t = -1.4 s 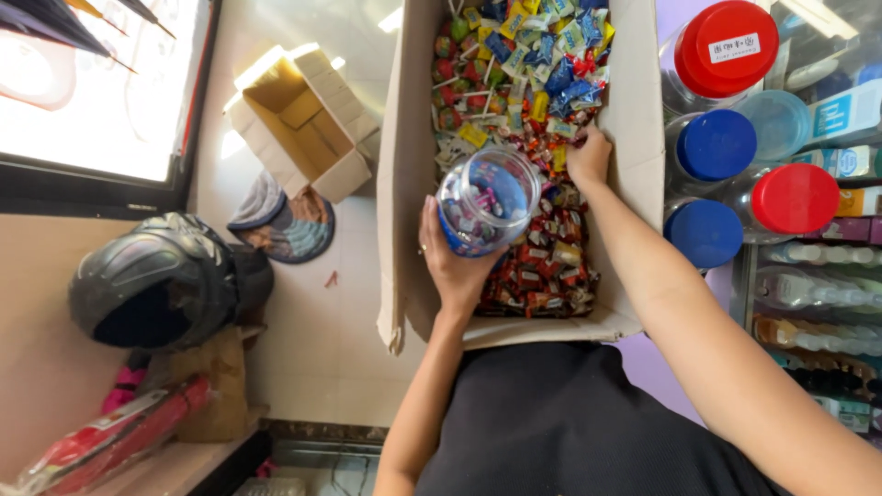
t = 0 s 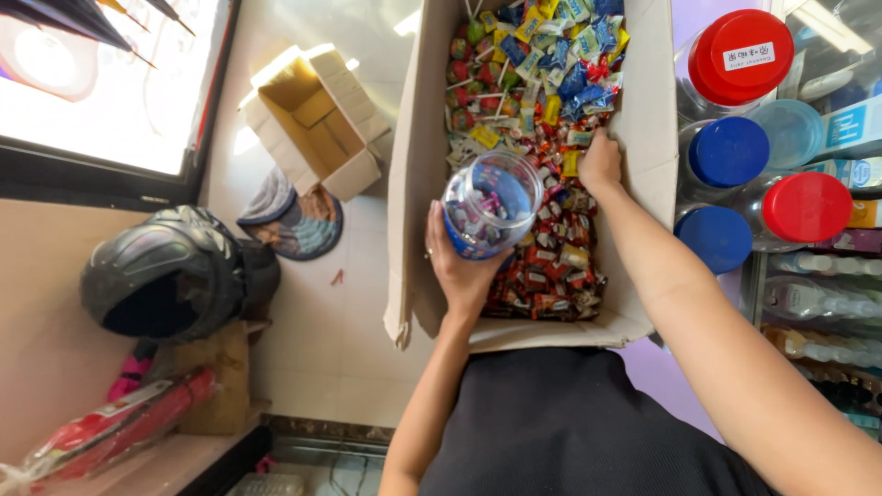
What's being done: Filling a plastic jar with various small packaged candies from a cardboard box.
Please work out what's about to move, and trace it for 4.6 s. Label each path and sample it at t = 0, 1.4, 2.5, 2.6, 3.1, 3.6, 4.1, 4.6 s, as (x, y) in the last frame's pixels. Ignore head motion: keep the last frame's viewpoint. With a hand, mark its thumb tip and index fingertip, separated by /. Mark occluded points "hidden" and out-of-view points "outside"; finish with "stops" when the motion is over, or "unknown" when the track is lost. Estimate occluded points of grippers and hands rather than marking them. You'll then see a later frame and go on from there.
right hand: (584, 151)/(592, 137) (583, 132)/(585, 127) (590, 162)/(570, 134) (589, 160)/(571, 136) (587, 154)/(583, 144) (605, 87)/(599, 74) (586, 166)/(587, 164) (586, 170)/(588, 166)

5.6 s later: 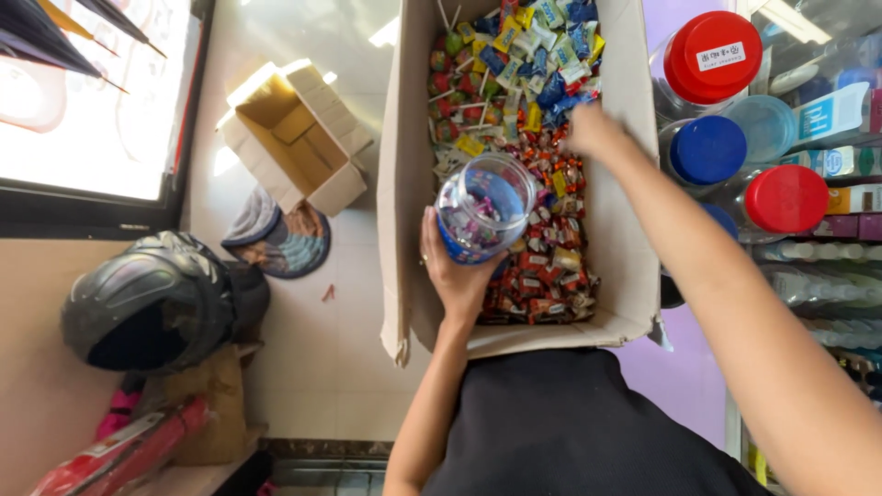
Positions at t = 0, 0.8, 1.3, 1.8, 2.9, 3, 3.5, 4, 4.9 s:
clear plastic jar with blue label: (484, 209) (480, 208) (480, 207) (478, 207) (473, 205) (473, 205) (485, 206) (471, 211) (465, 216)
magenta and white wrapped candy: hidden hidden hidden hidden (536, 183) (538, 181) (525, 160) hidden hidden
left hand: (504, 249)/(430, 210) (503, 249)/(428, 211) (501, 246)/(426, 210) (500, 246)/(425, 212) (497, 243)/(419, 210) (498, 242)/(420, 210) (508, 246)/(431, 207) (505, 251)/(409, 221) (494, 248)/(411, 214)
right hand: (562, 150)/(577, 135) (570, 84)/(574, 80) (537, 188)/(542, 175) (534, 192)/(522, 164) (541, 193)/(532, 176) (538, 188)/(532, 172) (542, 157)/(532, 142) (526, 112)/(519, 105) (509, 152)/(501, 149)

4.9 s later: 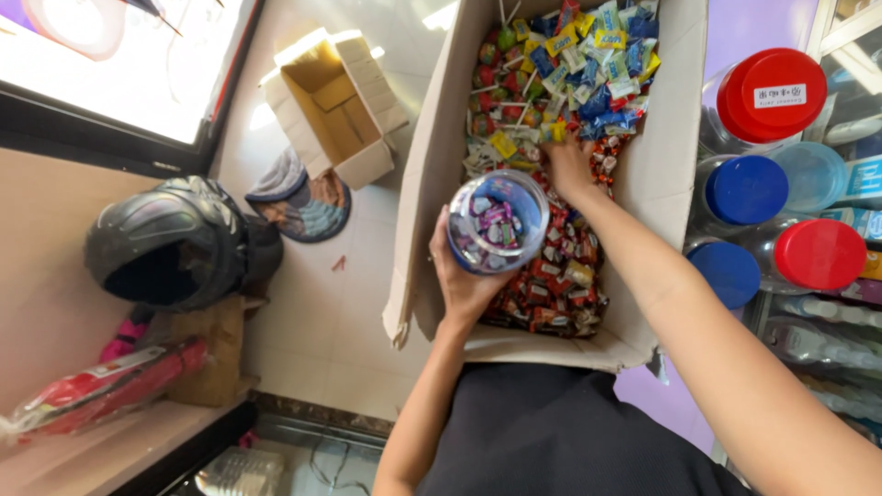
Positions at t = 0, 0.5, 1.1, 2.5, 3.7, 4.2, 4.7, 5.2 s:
clear plastic jar with blue label: (496, 223) (498, 220) (498, 219) (520, 221) (518, 218) (532, 223) (514, 216) (496, 214)
left hand: (519, 261)/(443, 213) (522, 258)/(446, 211) (522, 258)/(446, 212) (534, 263)/(464, 212) (532, 261)/(463, 211) (539, 266)/(477, 208) (532, 258)/(459, 211) (518, 255)/(442, 213)
right hand: (549, 163)/(541, 159) (577, 150)/(570, 137) (537, 191)/(540, 184) (561, 252)/(569, 214) (597, 191)/(595, 183) (588, 196)/(574, 184) (593, 147)/(584, 139) (546, 181)/(536, 166)

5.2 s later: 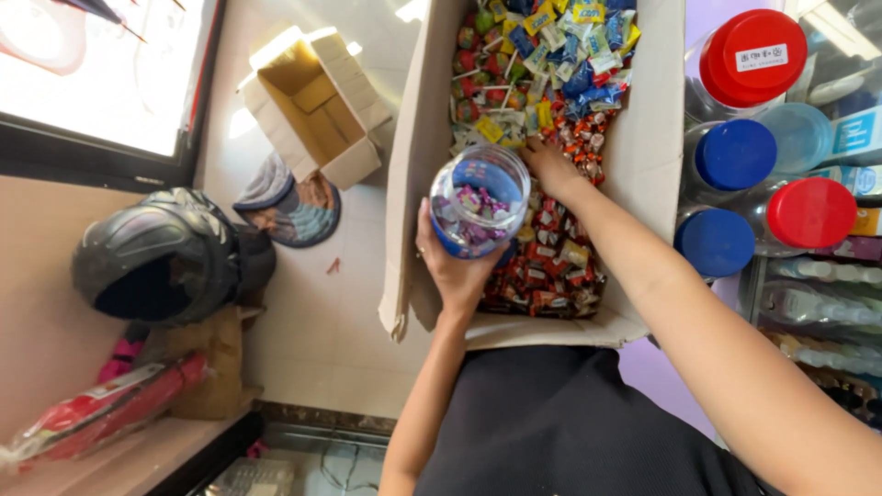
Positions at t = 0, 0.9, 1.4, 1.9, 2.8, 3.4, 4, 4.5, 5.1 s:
clear plastic jar with blue label: (478, 201) (491, 200) (513, 201) (495, 200) (472, 198) (461, 195) (467, 196) (513, 200) (481, 200)
red and white wrapped candy: hidden hidden hidden hidden hidden hidden (543, 151) (545, 168) hidden
left hand: (504, 241)/(425, 204) (510, 245)/(437, 199) (523, 248)/(458, 192) (510, 244)/(439, 196) (499, 242)/(421, 200) (492, 238)/(412, 202) (496, 240)/(419, 200) (523, 243)/(457, 188) (511, 234)/(428, 197)
right hand: (528, 166)/(517, 152) (556, 164)/(562, 147) (572, 142)/(565, 134) (597, 172)/(599, 168) (547, 159)/(538, 144) (522, 171)/(517, 146) (537, 163)/(535, 152) (572, 172)/(565, 165) (553, 125)/(547, 118)

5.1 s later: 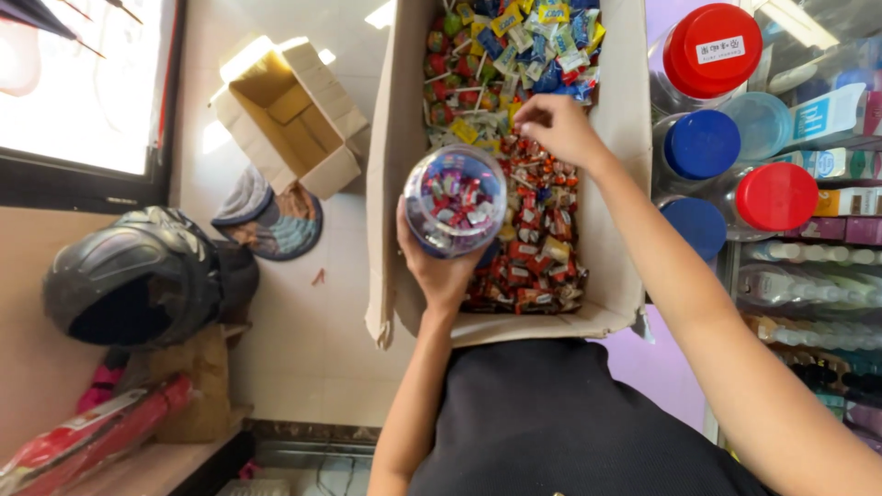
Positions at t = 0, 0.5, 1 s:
right hand: (522, 124)/(516, 117) (484, 177)/(476, 160) (506, 160)/(496, 151)

